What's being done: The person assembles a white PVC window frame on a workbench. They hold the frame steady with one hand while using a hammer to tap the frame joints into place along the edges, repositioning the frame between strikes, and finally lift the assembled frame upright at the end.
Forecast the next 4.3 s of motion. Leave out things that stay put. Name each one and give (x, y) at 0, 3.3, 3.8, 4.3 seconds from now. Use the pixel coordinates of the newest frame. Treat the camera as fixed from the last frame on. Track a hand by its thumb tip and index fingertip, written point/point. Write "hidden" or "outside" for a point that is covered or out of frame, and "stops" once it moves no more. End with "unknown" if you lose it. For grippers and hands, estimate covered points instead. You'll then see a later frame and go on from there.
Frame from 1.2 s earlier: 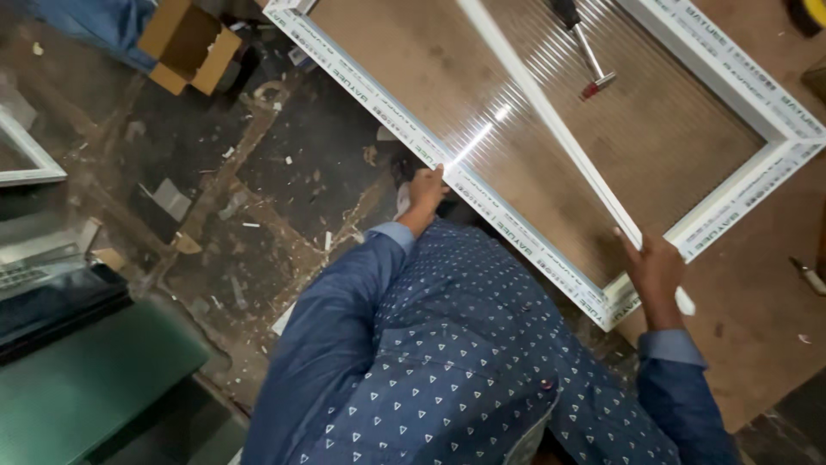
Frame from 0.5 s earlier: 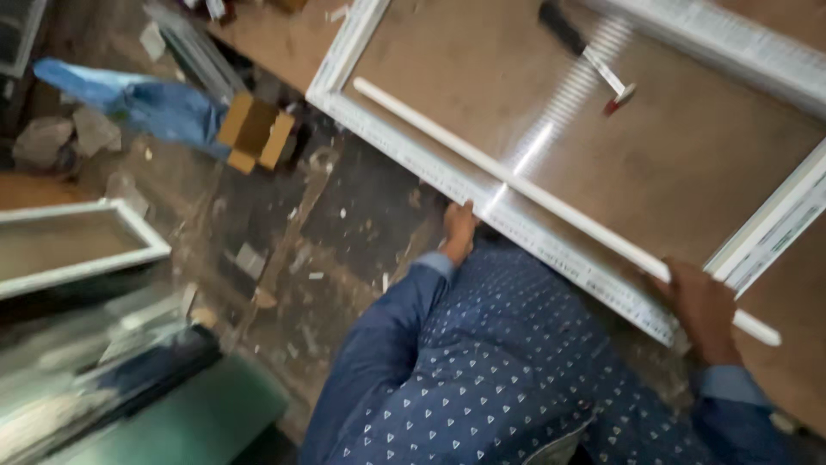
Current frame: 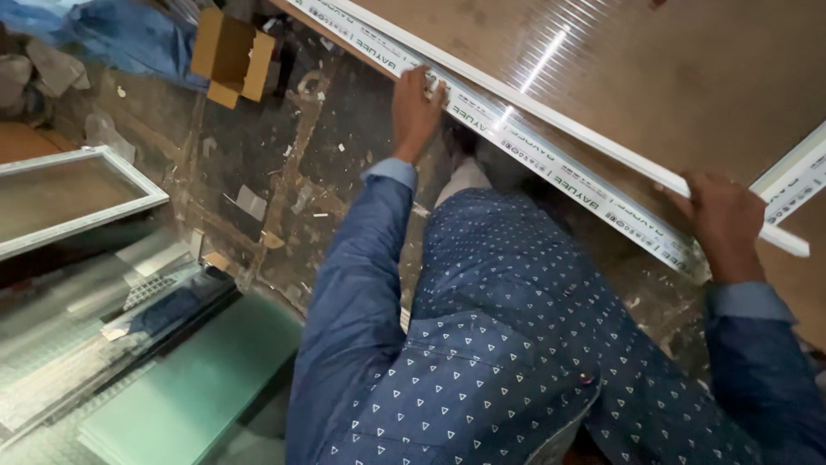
white PVC window frame with ribbed clear panel: (632, 58) outside stops
long white PVC glazing strip: (542, 112) (601, 122) (602, 115) (569, 120)
left hand: (445, 84)/(429, 64) (455, 60)/(446, 14) (444, 45)/(427, 15) (431, 57)/(409, 27)

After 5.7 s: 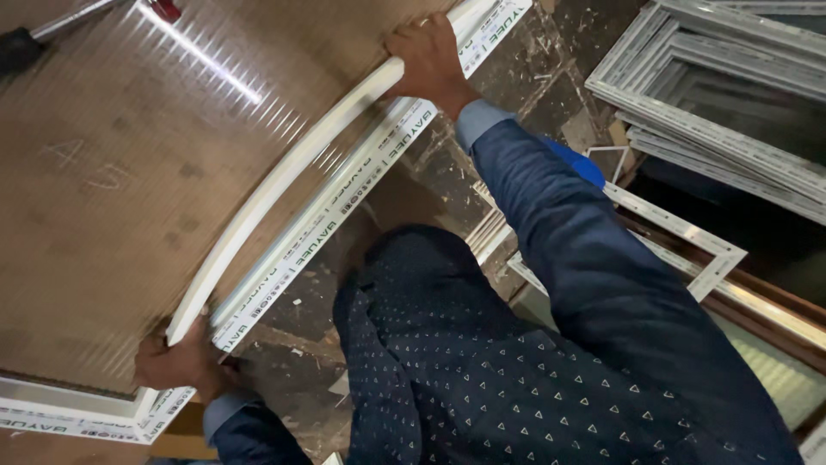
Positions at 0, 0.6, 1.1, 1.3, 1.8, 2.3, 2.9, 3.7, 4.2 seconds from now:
white PVC window frame with ribbed clear panel: (168, 129) (168, 129) (168, 129) (168, 129) (153, 139) (155, 85) (137, 76) (132, 72) (138, 81)
long white PVC glazing strip: (290, 165) (286, 171) (283, 182) (281, 185) (280, 173) (254, 168) (258, 176) (232, 196) (238, 198)
left hand: (203, 312)/(170, 321) (213, 311)/(179, 319) (216, 308)/(180, 317) (210, 308)/(176, 315) (266, 300)/(189, 290) (233, 260)/(174, 254) (223, 263)/(169, 258) (271, 166)/(284, 155) (267, 178)/(286, 168)
right hand: (382, 97)/(388, 46) (378, 95)/(393, 48) (380, 99)/(386, 51) (376, 99)/(385, 51) (391, 143)/(371, 78) (352, 113)/(333, 63) (341, 120)/(323, 72) (386, 65)/(348, 23) (392, 61)/(349, 36)

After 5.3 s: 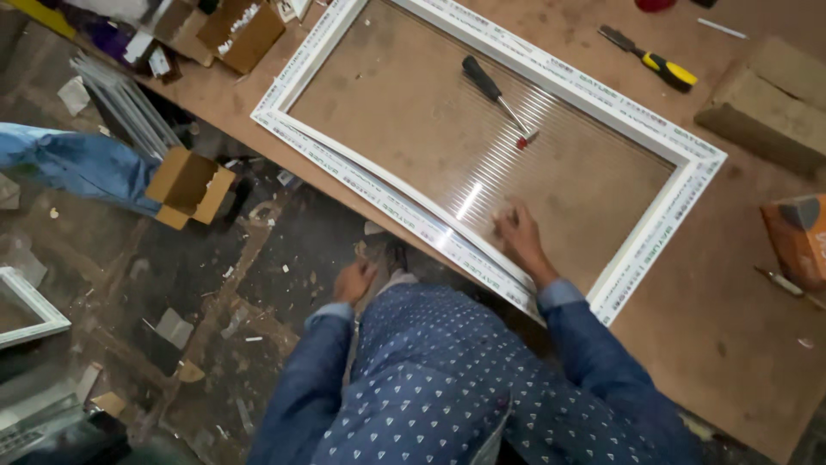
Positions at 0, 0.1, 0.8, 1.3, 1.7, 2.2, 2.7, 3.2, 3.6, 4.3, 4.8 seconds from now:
small hammer with black grip and red tip: (501, 99) (501, 99) (495, 101) (461, 153) (436, 202) (469, 279) (611, 387) (598, 377) (599, 375) (603, 372) (610, 368)
left hand: (380, 263)/(371, 264) (367, 285)/(355, 286) (312, 275)/(315, 282) (361, 181)/(365, 184) (445, 136)/(459, 148) (468, 216)/(461, 209) (525, 338)/(532, 289) (533, 335)/(525, 299) stops
right hand: (491, 208)/(502, 190) (492, 161)/(496, 150) (511, 70)/(499, 83) (459, 150)/(476, 141) (426, 216)/(448, 190) (466, 307)/(468, 298) (609, 419)/(626, 389) (601, 408)/(612, 378) (606, 406)/(615, 374) (605, 405)/(611, 376) (612, 395)/(626, 366)

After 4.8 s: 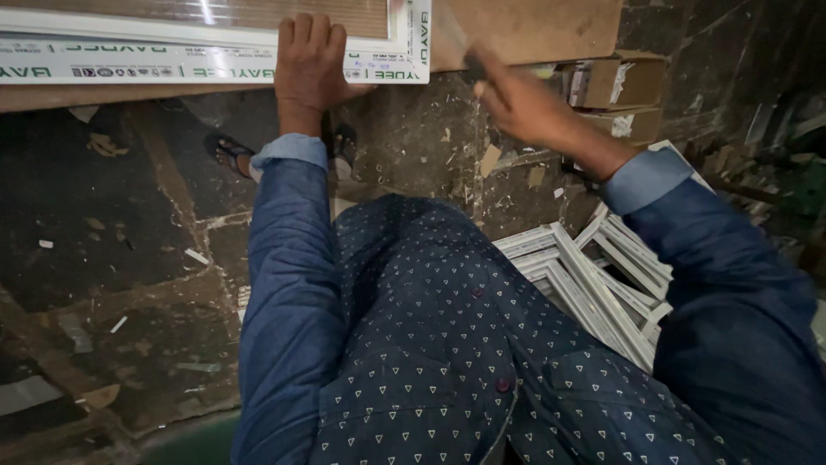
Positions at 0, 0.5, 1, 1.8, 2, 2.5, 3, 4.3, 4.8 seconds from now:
small hammer with black grip and red tip: (467, 54) (466, 48) (456, 73) (477, 29) (466, 59) (457, 80) (462, 37) (431, 3) (407, 66)
left hand: (370, 75)/(330, 39) (370, 76)/(332, 44) (369, 75)/(332, 42) (369, 77)/(332, 45) (370, 76)/(332, 46) (370, 78)/(336, 42) (371, 78)/(335, 46) (331, 73)/(279, 38) (331, 78)/(280, 41)
right hand: (482, 86)/(480, 39) (483, 92)/(473, 48) (473, 102)/(461, 49) (489, 79)/(489, 29) (485, 103)/(469, 63) (478, 109)/(465, 57) (471, 80)/(473, 25) (446, 42)/(453, 52) (429, 98)/(413, 57)

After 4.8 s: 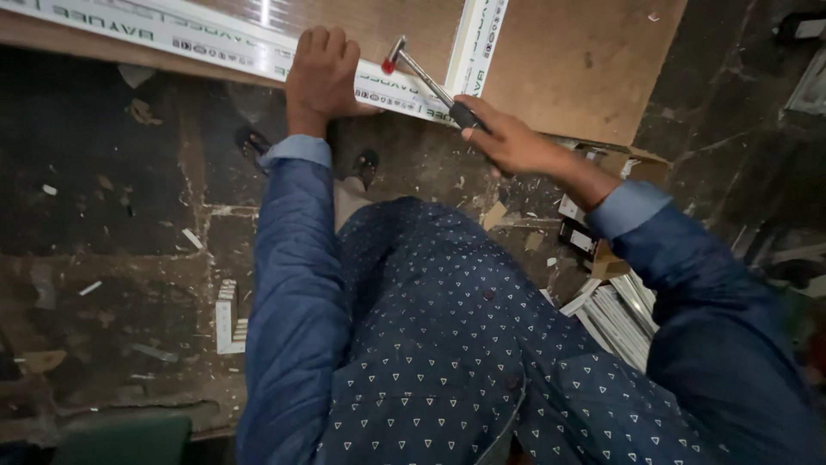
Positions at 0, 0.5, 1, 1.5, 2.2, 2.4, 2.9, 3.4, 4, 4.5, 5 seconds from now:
small hammer with black grip and red tip: (452, 105) (447, 125) (420, 135) (447, 98) (462, 88) (442, 97) (464, 55) (473, 72) (452, 59) (430, 81) (416, 85)
left hand: (379, 100)/(345, 59) (374, 108)/(353, 54) (348, 70)/(349, 72) (355, 101)/(324, 36) (369, 94)/(338, 44) (368, 92)/(338, 47) (366, 93)/(337, 50) (338, 91)/(291, 44) (336, 95)/(300, 47) (355, 89)/(317, 38) outside/(350, 10)
right hand: (466, 136)/(458, 99) (450, 162)/(447, 141) (436, 165)/(424, 145) (459, 128)/(452, 108) (469, 124)/(467, 80) (459, 130)/(455, 89) (463, 108)/(461, 62) (480, 104)/(483, 63) (452, 100)/(458, 52) (444, 119)/(438, 82) (417, 135)/(431, 92)

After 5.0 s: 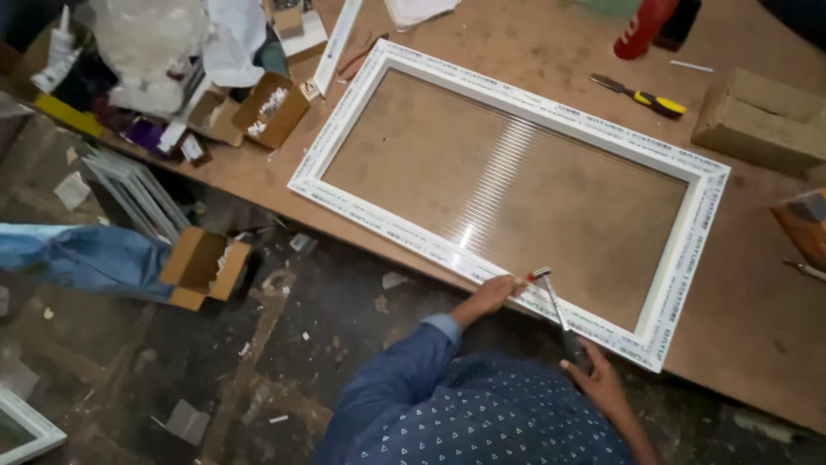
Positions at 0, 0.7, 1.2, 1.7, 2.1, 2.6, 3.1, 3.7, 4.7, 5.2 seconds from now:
white PVC window frame with ribbed clear panel: (503, 191) (503, 191) (503, 191) (503, 191) (509, 211) (583, 259) (551, 259) (534, 254) (549, 251) (558, 244)
small hammer with black grip and red tip: (565, 329) (537, 324) (504, 304) (549, 297) (596, 310) (629, 282) (601, 307) (579, 290) (574, 290) (570, 287)
left hand: (527, 277)/(530, 283) (482, 280)/(489, 293) (441, 264)/(452, 286) (492, 272)/(497, 277) (499, 284)/(499, 284) (536, 308)/(521, 269) (543, 309)/(520, 270) (544, 312)/(529, 272) (497, 302)/(482, 267) (499, 298)/(486, 263)
right hand: (563, 361)/(576, 336) (543, 352)/(561, 348) (514, 327)/(526, 310) (564, 319)/(571, 310) (626, 331)/(613, 325) (642, 308)/(635, 281) (620, 338)/(617, 300) (597, 317)/(589, 281) (587, 312)/(584, 294) (590, 306)/(578, 290)

